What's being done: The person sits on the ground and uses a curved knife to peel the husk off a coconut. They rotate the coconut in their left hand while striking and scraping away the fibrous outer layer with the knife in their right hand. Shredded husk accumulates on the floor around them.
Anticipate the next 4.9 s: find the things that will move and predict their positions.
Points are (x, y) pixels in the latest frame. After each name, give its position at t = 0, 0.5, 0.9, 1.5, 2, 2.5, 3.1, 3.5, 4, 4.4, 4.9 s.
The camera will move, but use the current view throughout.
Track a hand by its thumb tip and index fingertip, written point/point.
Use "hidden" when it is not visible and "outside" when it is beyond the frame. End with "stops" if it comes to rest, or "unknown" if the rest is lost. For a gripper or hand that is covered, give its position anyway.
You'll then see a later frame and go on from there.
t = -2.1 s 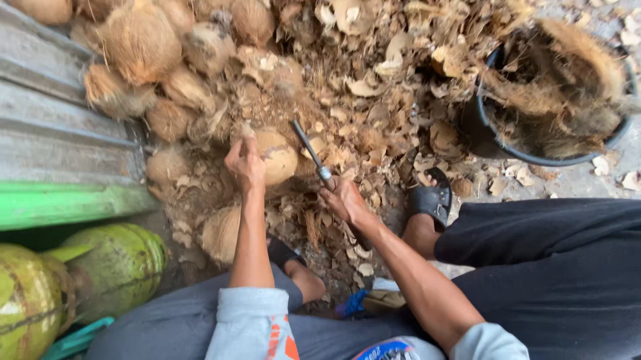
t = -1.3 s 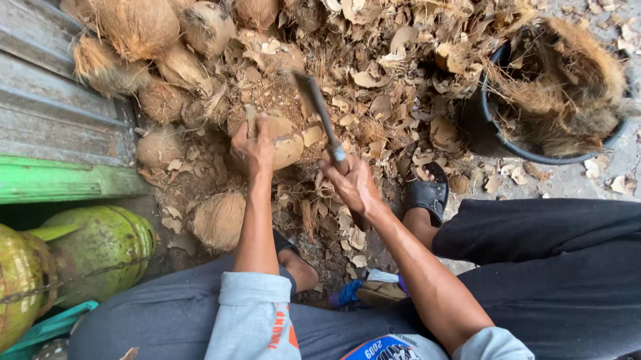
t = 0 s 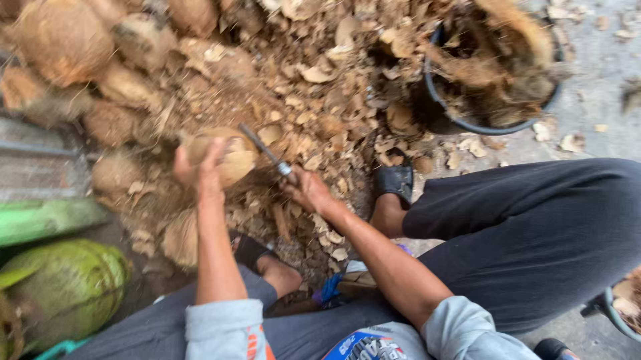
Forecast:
tan dehusked coconut: (222, 157) (228, 159) (232, 159) (227, 161) (219, 159) (226, 156) (237, 166) (232, 161) (226, 168) (227, 161) (216, 160)
wooden-handled knife: (282, 167) (286, 158) (283, 170) (278, 170) (292, 171) (286, 146) (285, 170) (288, 163) (283, 166) (283, 169) (289, 172)
left hand: (219, 138)/(202, 135) (214, 136)/(207, 137) (217, 143)/(209, 152) (214, 147)/(197, 155) (192, 152)/(188, 153) (210, 144)/(202, 146) (223, 148)/(212, 149) (222, 146)/(206, 146) (212, 143)/(195, 154) (214, 138)/(205, 144) (194, 141)/(184, 148)
right hand: (282, 183)/(292, 183) (275, 173)/(292, 183) (282, 184)/(288, 190) (284, 181)/(285, 189) (301, 193)/(299, 192) (278, 172)/(289, 184) (278, 187)/(282, 194) (281, 182)/(286, 190) (275, 180)/(284, 187) (282, 187)/(287, 194) (289, 194)/(302, 199)

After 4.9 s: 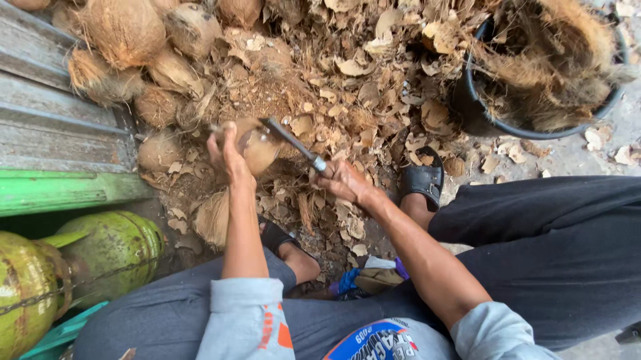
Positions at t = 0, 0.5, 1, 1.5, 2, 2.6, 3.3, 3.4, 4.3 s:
tan dehusked coconut: (250, 146) (254, 151) (255, 152) (257, 150) (266, 134) (260, 135) (265, 130) (266, 133) (259, 141)
wooden-handled knife: (317, 163) (301, 163) (306, 159) (308, 152) (318, 151) (315, 147) (322, 146) (317, 155) (319, 146)
left hand: (232, 126)/(222, 133) (240, 129)/(226, 138) (240, 140)/(230, 141) (238, 140)/(222, 144) (248, 109)/(254, 117) (243, 115)/(249, 119) (247, 113)/(252, 116) (247, 116)/(250, 116) (242, 114)/(245, 121)
right hand: (316, 185)/(329, 190) (300, 175)/(309, 184) (301, 179)/(311, 184) (306, 174)/(318, 181) (308, 169)/(325, 176) (304, 162)/(312, 171) (316, 155)/(314, 167) (311, 166)/(311, 161) (304, 161)/(316, 174)

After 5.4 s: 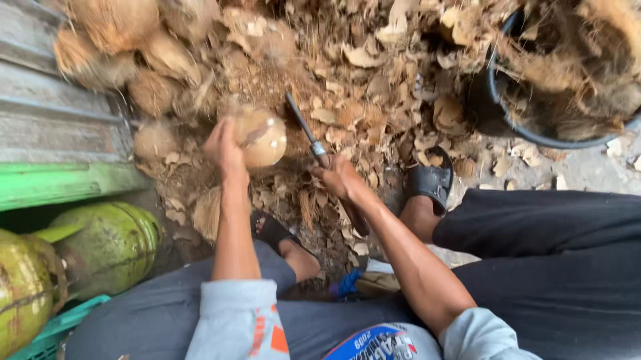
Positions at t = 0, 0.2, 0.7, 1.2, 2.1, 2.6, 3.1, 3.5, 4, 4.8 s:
tan dehusked coconut: (256, 137) (251, 136) (256, 128) (262, 132) (259, 133) (264, 133) (260, 135) (263, 131) (261, 124) (272, 133)
wooden-handled knife: (317, 149) (304, 154) (315, 136) (318, 141) (314, 146) (310, 148) (311, 153) (323, 130) (314, 146) (320, 141)
left hand: (224, 113)/(232, 108) (218, 120)/(223, 125) (236, 110)/(233, 103) (244, 108)/(251, 110) (233, 105)/(240, 105) (243, 111)/(242, 112) (240, 110)/(241, 109) (241, 107)/(246, 112) (251, 103)/(225, 103) (254, 103)/(260, 104)
right hand: (314, 166)/(318, 170) (305, 171)/(318, 175) (308, 159)/(318, 172) (302, 156)/(316, 170) (309, 160)/(316, 167) (304, 166)/(309, 170) (303, 171)/(311, 176) (305, 146)/(318, 160) (307, 164)/(313, 170) (309, 155)/(320, 165)

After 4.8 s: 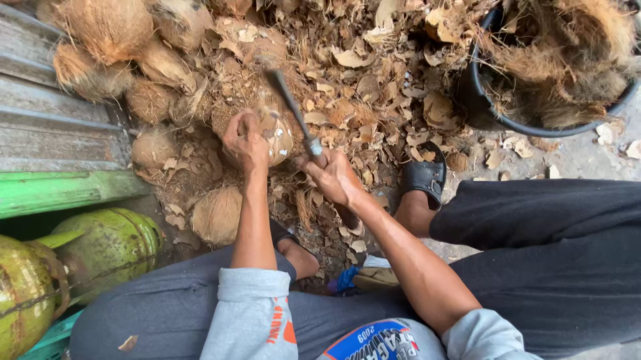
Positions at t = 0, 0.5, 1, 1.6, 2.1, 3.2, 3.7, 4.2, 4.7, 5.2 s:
wooden-handled knife: (312, 145) (308, 142) (322, 131) (311, 147) (316, 130) (309, 152) (310, 146) (313, 147) (309, 142) (308, 144)
left hand: (246, 109)/(253, 109) (250, 115)/(251, 114) (245, 111)/(254, 113) (246, 110)/(247, 106) (245, 119)/(247, 117) (252, 118)/(239, 115) (264, 116)/(241, 112) (255, 120)/(236, 112) (247, 113)/(241, 108) (250, 118)/(240, 110)

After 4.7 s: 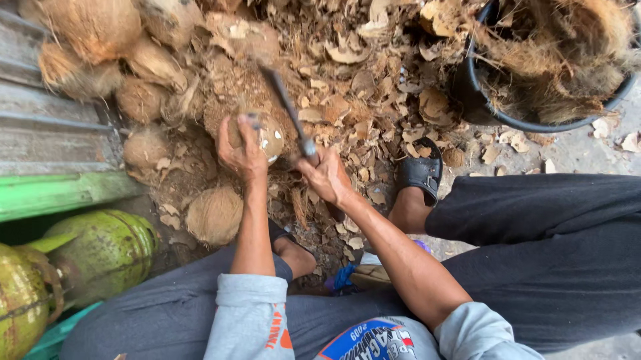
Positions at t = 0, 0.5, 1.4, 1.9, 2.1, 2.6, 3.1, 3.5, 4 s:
wooden-handled knife: (306, 146) (306, 148) (304, 151) (318, 128) (308, 154) (319, 133) (320, 142) (316, 148) (324, 149)
left hand: (244, 119)/(238, 114) (247, 124)/(237, 116) (253, 124)/(242, 123) (252, 127)/(240, 122) (254, 120)/(240, 121) (257, 128)/(224, 118) (268, 129)/(235, 115) (274, 130)/(245, 111) (268, 134)/(239, 111)
right hand: (298, 162)/(304, 170) (298, 168)/(311, 179) (298, 166)/(301, 173) (301, 150)/(311, 161) (298, 172)/(307, 178) (308, 154)/(320, 165) (312, 159)/(320, 165) (317, 170)/(319, 174) (323, 170)/(325, 163)

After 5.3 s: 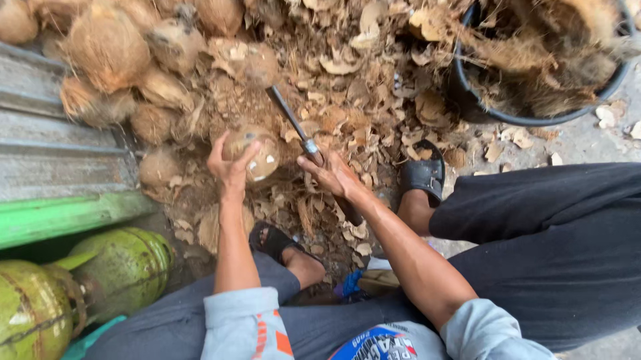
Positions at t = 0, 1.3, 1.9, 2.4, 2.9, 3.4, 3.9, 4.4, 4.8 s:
tan dehusked coconut: (250, 154) (260, 149) (254, 167) (253, 153) (256, 152) (251, 157) (251, 153) stops
wooden-handled knife: (309, 146) (315, 145) (305, 172) (296, 164) (292, 160) (298, 169) (305, 151) (299, 164) (302, 153)
left hand: (257, 147)/(234, 133) (241, 128)/(250, 133) (233, 145)/(242, 144) (231, 133)/(242, 138) (237, 128)/(242, 127) (241, 129)/(218, 129) (232, 136)/(236, 138) (238, 123)/(234, 127) (246, 130)/(236, 128)
right hand: (303, 163)/(317, 165) (296, 162)/(310, 176) (302, 182)/(311, 177) (291, 178)/(299, 183) (287, 175)/(291, 179) (295, 180)/(301, 186) (296, 169)/(300, 176) (295, 172)/(300, 178) (295, 169)/(308, 178)

